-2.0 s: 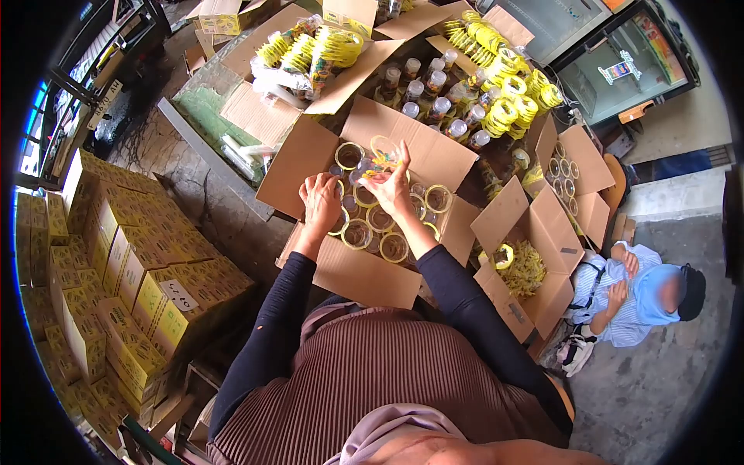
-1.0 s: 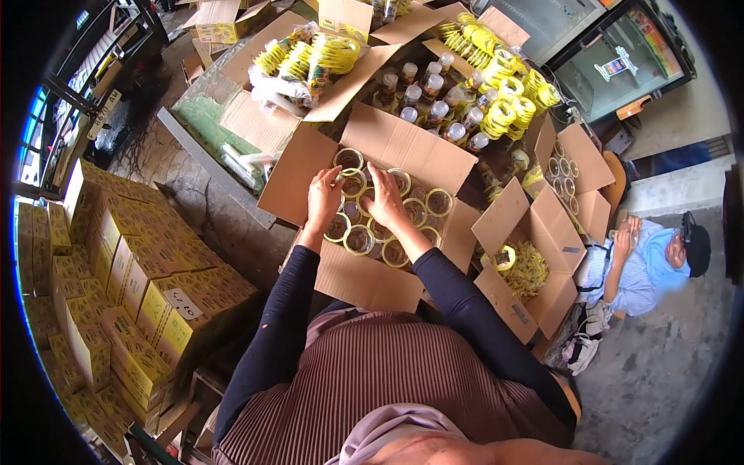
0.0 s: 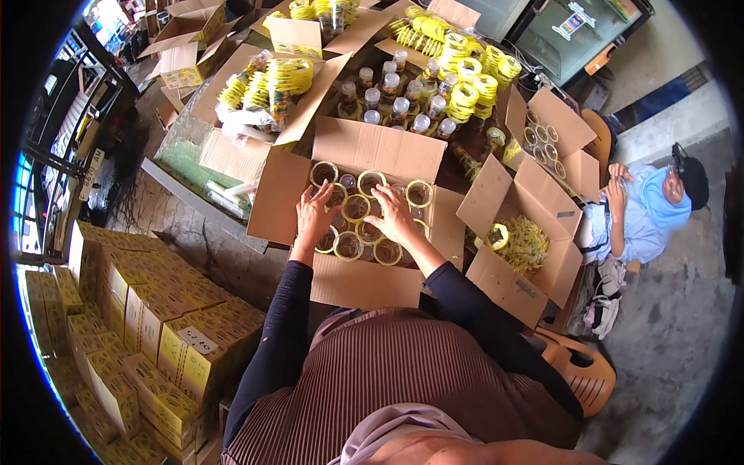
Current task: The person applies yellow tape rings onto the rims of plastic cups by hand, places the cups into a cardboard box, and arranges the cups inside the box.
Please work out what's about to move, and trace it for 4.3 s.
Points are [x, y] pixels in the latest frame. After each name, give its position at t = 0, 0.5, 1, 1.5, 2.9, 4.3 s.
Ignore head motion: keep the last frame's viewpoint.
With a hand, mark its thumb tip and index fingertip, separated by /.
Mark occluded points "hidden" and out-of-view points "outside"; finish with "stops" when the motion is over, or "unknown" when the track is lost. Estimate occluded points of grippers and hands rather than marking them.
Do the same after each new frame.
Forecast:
clear printed plastic cup with yellow tape ring: [498, 237] [498, 237] [498, 237] [498, 237] [517, 244] [512, 259]
left hand: [340, 205]/[331, 183] [313, 201]/[309, 186] [331, 229]/[328, 213] [359, 192]/[360, 181] [512, 253]/[517, 226] [506, 262]/[513, 265]
right hand: [367, 217]/[373, 186] [434, 225]/[442, 203] [480, 252]/[485, 228] [493, 257]/[499, 236] [517, 259]/[536, 232] [531, 278]/[532, 267]

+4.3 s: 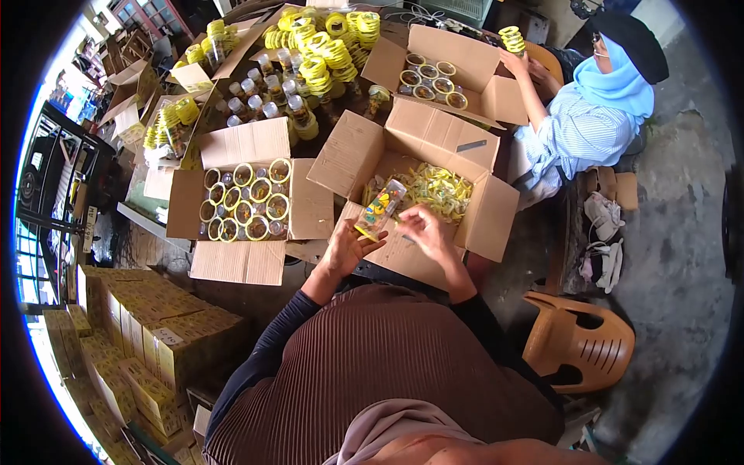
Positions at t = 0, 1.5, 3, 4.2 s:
clear printed plastic cup with yellow tape ring: [380, 209] [419, 225] [408, 220] [405, 209]
left hand: [349, 211]/[374, 215] [418, 244]/[420, 223] [407, 240]/[405, 211] [407, 218]/[404, 187]
right hand: [397, 226]/[400, 212] [425, 210]/[428, 209] [418, 210]/[422, 205] [419, 199]/[426, 192]

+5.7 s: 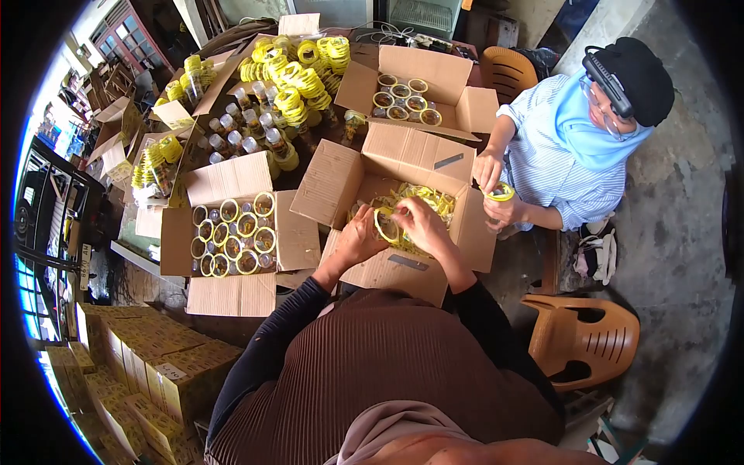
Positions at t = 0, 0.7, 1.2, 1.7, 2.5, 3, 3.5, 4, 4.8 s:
clear printed plastic cup with yellow tape ring: [384, 227] [391, 234] [377, 220] [374, 227] [371, 236] [375, 224] [380, 220] [385, 227] [373, 222]
flat metal blade: [408, 263] [408, 263] [408, 263] [408, 263] [404, 259] [412, 230] [403, 233] [404, 237] [403, 247]
left hand: [390, 234]/[377, 208] [392, 237]/[383, 219] [385, 233]/[368, 205] [382, 235]/[375, 211] [383, 246]/[375, 220] [370, 229]/[372, 220] [386, 231]/[383, 225] [393, 235]/[389, 238] [375, 234]/[376, 227]
right hand: [396, 216]/[403, 207] [402, 206]/[403, 212] [411, 222]/[413, 211] [398, 221]/[399, 221] [405, 261]/[411, 247] [414, 235]/[417, 229] [403, 239]/[406, 234] [401, 239]/[404, 231] [407, 252]/[410, 247]

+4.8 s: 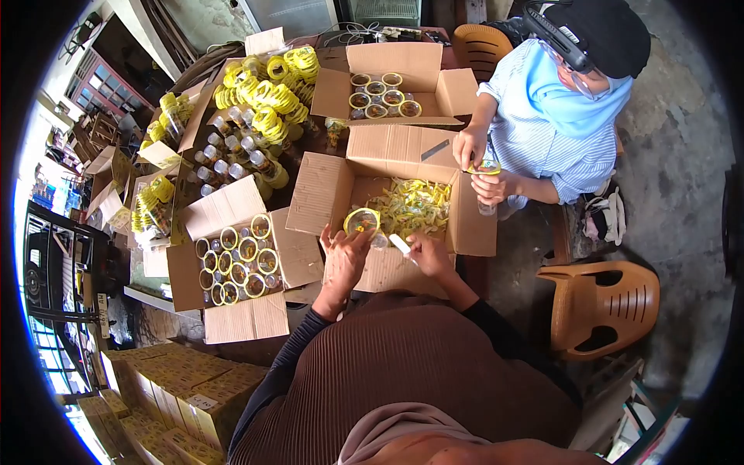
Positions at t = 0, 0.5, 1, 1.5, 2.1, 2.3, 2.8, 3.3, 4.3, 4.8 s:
clear printed plastic cup with yellow tape ring: [365, 227] [375, 235] [379, 243] [377, 236] [373, 244] [369, 243] [368, 240] [370, 242] [372, 234] [367, 253]
flat metal blade: [401, 245] [405, 260] [405, 260] [405, 260] [406, 259] [406, 240] [388, 244] [394, 251] [406, 264] [406, 264]
left hand: [369, 239]/[369, 231] [370, 248]/[373, 240] [375, 260]/[373, 254] [381, 257]/[376, 241] [361, 243]/[360, 237] [361, 244]/[362, 236] [374, 244]/[371, 239] [378, 246]/[376, 243] [373, 250]/[375, 244] [364, 244]/[366, 242]
right hand: [407, 250]/[409, 244] [395, 231]/[393, 231] [417, 222]/[418, 221] [390, 231]/[393, 228] [401, 252]/[407, 239] [405, 241]/[411, 235] [388, 243]/[389, 237] [386, 246]/[390, 242] [389, 236]/[390, 240] [405, 226]/[404, 229]

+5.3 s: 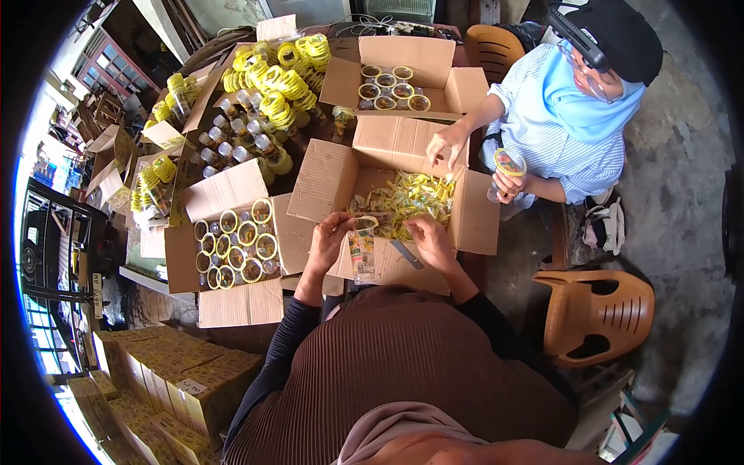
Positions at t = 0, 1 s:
clear printed plastic cup with yellow tape ring: [363, 244] [367, 224]
left hand: [350, 217]/[354, 217] [377, 226]/[376, 222]

